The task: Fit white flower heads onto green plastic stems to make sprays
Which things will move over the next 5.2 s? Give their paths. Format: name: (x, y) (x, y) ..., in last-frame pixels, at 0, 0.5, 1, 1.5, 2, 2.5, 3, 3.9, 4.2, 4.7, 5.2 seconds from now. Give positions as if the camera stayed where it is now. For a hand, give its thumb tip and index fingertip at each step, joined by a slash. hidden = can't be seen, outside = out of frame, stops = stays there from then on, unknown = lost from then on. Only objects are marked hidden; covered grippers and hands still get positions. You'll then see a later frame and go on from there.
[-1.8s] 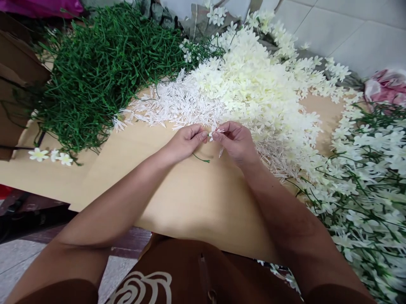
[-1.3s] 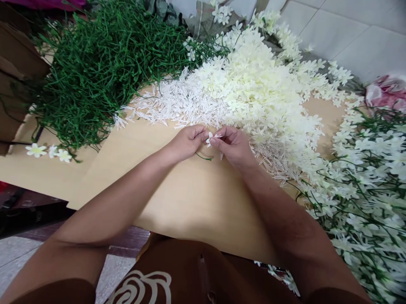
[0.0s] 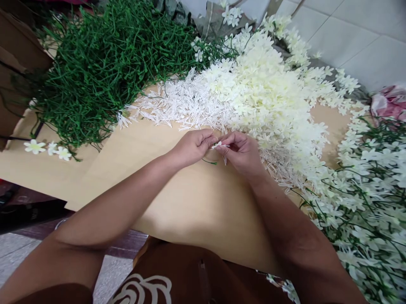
green forked plastic stem: (207, 160) (208, 161) (204, 161) (205, 162) (202, 166) (213, 185) stops
white flower head: (218, 146) (215, 147) (219, 144) (218, 145) (220, 150) (232, 162) stops
white flower head: hidden hidden hidden hidden hidden hidden hidden (211, 123) (223, 130) (225, 132) (226, 133)
white plastic stamen piece: (225, 160) (225, 161) (226, 158) (225, 159) (230, 165) (228, 166) (182, 192) hidden hidden hidden hidden
left hand: (218, 138)/(207, 148) (216, 141)/(208, 151) (225, 133)/(210, 148) (226, 139)/(208, 151) (221, 144)/(209, 154) (223, 124)/(224, 123) (226, 109)/(226, 111) (212, 120)/(212, 118) (220, 129)/(221, 126) (226, 136)/(228, 130) (225, 134)/(225, 128)
right hand: (212, 151)/(223, 149) (209, 151)/(220, 149) (213, 148)/(221, 145) (212, 153)/(221, 146) (218, 154)/(226, 152) (229, 166)/(237, 167) (203, 172)/(203, 166) (229, 139)/(225, 140) (228, 134)/(228, 136) (231, 135)/(228, 139) (227, 134)/(228, 135)

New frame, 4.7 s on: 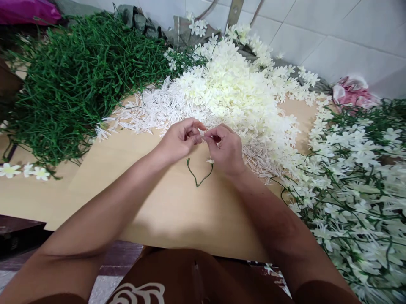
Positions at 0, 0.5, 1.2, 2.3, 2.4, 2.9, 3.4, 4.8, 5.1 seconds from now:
green forked plastic stem: (197, 185) (197, 185) (197, 185) (183, 177) (176, 172) (174, 169) (172, 170) (173, 173) (169, 173)
white flower head: (211, 161) (211, 161) (211, 161) (193, 180) (186, 176) (186, 176) (185, 176) (184, 182) (179, 182)
white flower head: (202, 133) (203, 134) (203, 137) (202, 143) (202, 144) (200, 144) (194, 148) stops
left hand: (203, 137)/(205, 131) (202, 135)/(202, 130) (212, 137)/(203, 132) (192, 156)/(194, 157) (193, 151)/(191, 152) (195, 148)/(190, 148) (193, 148)/(187, 149) (195, 149)/(188, 151) (198, 149)/(187, 150)
right hand: (208, 136)/(206, 140) (204, 135)/(206, 136) (199, 138)/(207, 133) (199, 148)/(206, 145) (200, 147)/(204, 146) (198, 148)/(204, 147) (190, 153)/(200, 151) (190, 157)/(201, 152) (187, 155)/(198, 151)

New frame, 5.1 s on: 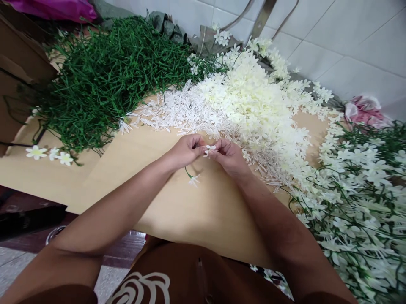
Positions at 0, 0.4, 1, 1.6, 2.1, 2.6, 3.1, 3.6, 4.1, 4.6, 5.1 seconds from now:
green forked plastic stem: (187, 171) (187, 170) (197, 163) (195, 168) (194, 165) (201, 166) hidden hidden hidden hidden hidden
white flower head: (193, 180) (192, 180) (208, 165) (203, 175) (202, 174) (210, 179) hidden hidden hidden hidden hidden
white flower head: (209, 149) (215, 146) (214, 145) (211, 150) (217, 145) (226, 144) hidden hidden hidden hidden hidden
left hand: (215, 150)/(203, 150) (218, 148)/(209, 155) (222, 147)/(210, 155) (222, 150)/(205, 159) (221, 141)/(211, 155) (217, 138)/(213, 155) (221, 148)/(213, 158) (220, 149)/(212, 158) (218, 148)/(212, 158) (213, 141)/(211, 144) (212, 129)/(212, 131)
right hand: (206, 155)/(214, 153) (217, 147)/(218, 148) (216, 147)/(218, 147) (212, 155)/(218, 154) (220, 144)/(221, 148) (228, 145)/(232, 145) unknown

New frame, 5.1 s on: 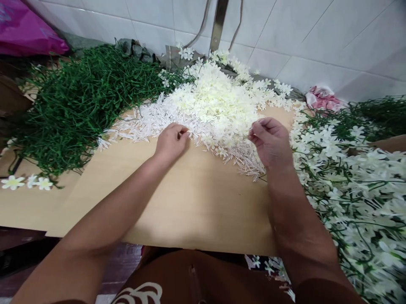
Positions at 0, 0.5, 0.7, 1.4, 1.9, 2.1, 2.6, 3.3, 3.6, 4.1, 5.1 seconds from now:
white flower head: hidden (202, 150) (203, 150) (200, 142) (200, 144) (199, 145) (200, 145) (202, 145) (206, 143) (206, 144) (202, 151)
green forked plastic stem: hidden hidden hidden hidden hidden hidden hidden hidden (178, 163) (189, 168) (187, 171)
left hand: (188, 133)/(189, 135) (200, 138)/(198, 140) (202, 151)/(198, 146) (204, 147)/(195, 151) (202, 149)/(195, 152) (200, 150)/(198, 153) (139, 113)/(139, 109) (120, 87)/(121, 89) (194, 135)/(188, 141) (207, 144)/(197, 151) (209, 145)/(196, 155)
right hand: (251, 125)/(257, 128) (202, 141)/(206, 141) (209, 139)/(214, 139) (204, 144)/(207, 147) (201, 147)/(204, 148) (200, 149)/(204, 150) (201, 151)/(207, 152) (201, 149)/(207, 149) (208, 145)/(211, 143) (206, 147)/(210, 148) (201, 155)/(205, 155)

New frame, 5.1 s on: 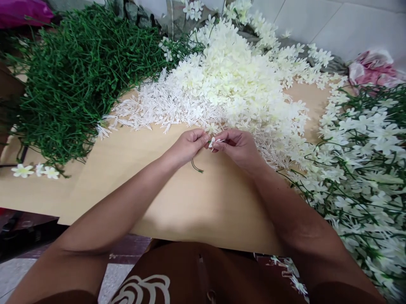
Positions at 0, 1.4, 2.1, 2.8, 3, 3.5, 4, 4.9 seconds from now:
white flower head: (212, 142) (212, 149) (214, 143) (212, 144) (212, 142) (211, 138) (206, 156) (184, 182)
green forked plastic stem: (193, 164) (193, 166) (192, 165) (192, 164) (193, 165) (197, 163) (195, 154) (182, 155)
left hand: (221, 134)/(204, 145) (212, 142)/(203, 149) (218, 136)/(206, 150) (219, 137)/(203, 150) (221, 137)/(205, 150) (218, 133)/(204, 147) (210, 146)/(206, 150) (200, 138)/(200, 139)
right hand: (210, 147)/(215, 146) (208, 148)/(217, 150) (210, 148)/(217, 142) (210, 149)/(216, 143) (208, 147)/(217, 143) (206, 141)/(216, 139) (212, 153)/(210, 163) (220, 117)/(218, 120)

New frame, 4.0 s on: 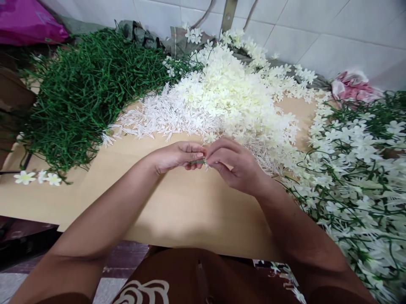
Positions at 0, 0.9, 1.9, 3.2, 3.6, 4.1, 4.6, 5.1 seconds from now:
white flower head: (206, 163) (185, 188) (185, 188) (201, 179) (205, 177) (206, 178) (207, 176) (196, 174)
green forked plastic stem: (195, 161) (183, 162) (183, 162) (185, 170) (188, 168) (190, 168) (191, 167) (187, 166)
white flower head: hidden hidden (213, 133) (210, 144) (207, 145) stops
left hand: (210, 154)/(206, 158) (200, 147)/(200, 148) (214, 132)/(211, 128) (201, 152)/(198, 152) (203, 149)/(198, 148) (204, 150)/(200, 149) (202, 148)/(201, 148) (202, 144)/(199, 152)
right hand: (211, 161)/(210, 170) (219, 128)/(217, 130) (218, 133)/(218, 137) (207, 146)/(214, 142) (204, 146)/(211, 145) (197, 151)/(209, 150) (199, 150)/(207, 147) (200, 148)/(208, 144)

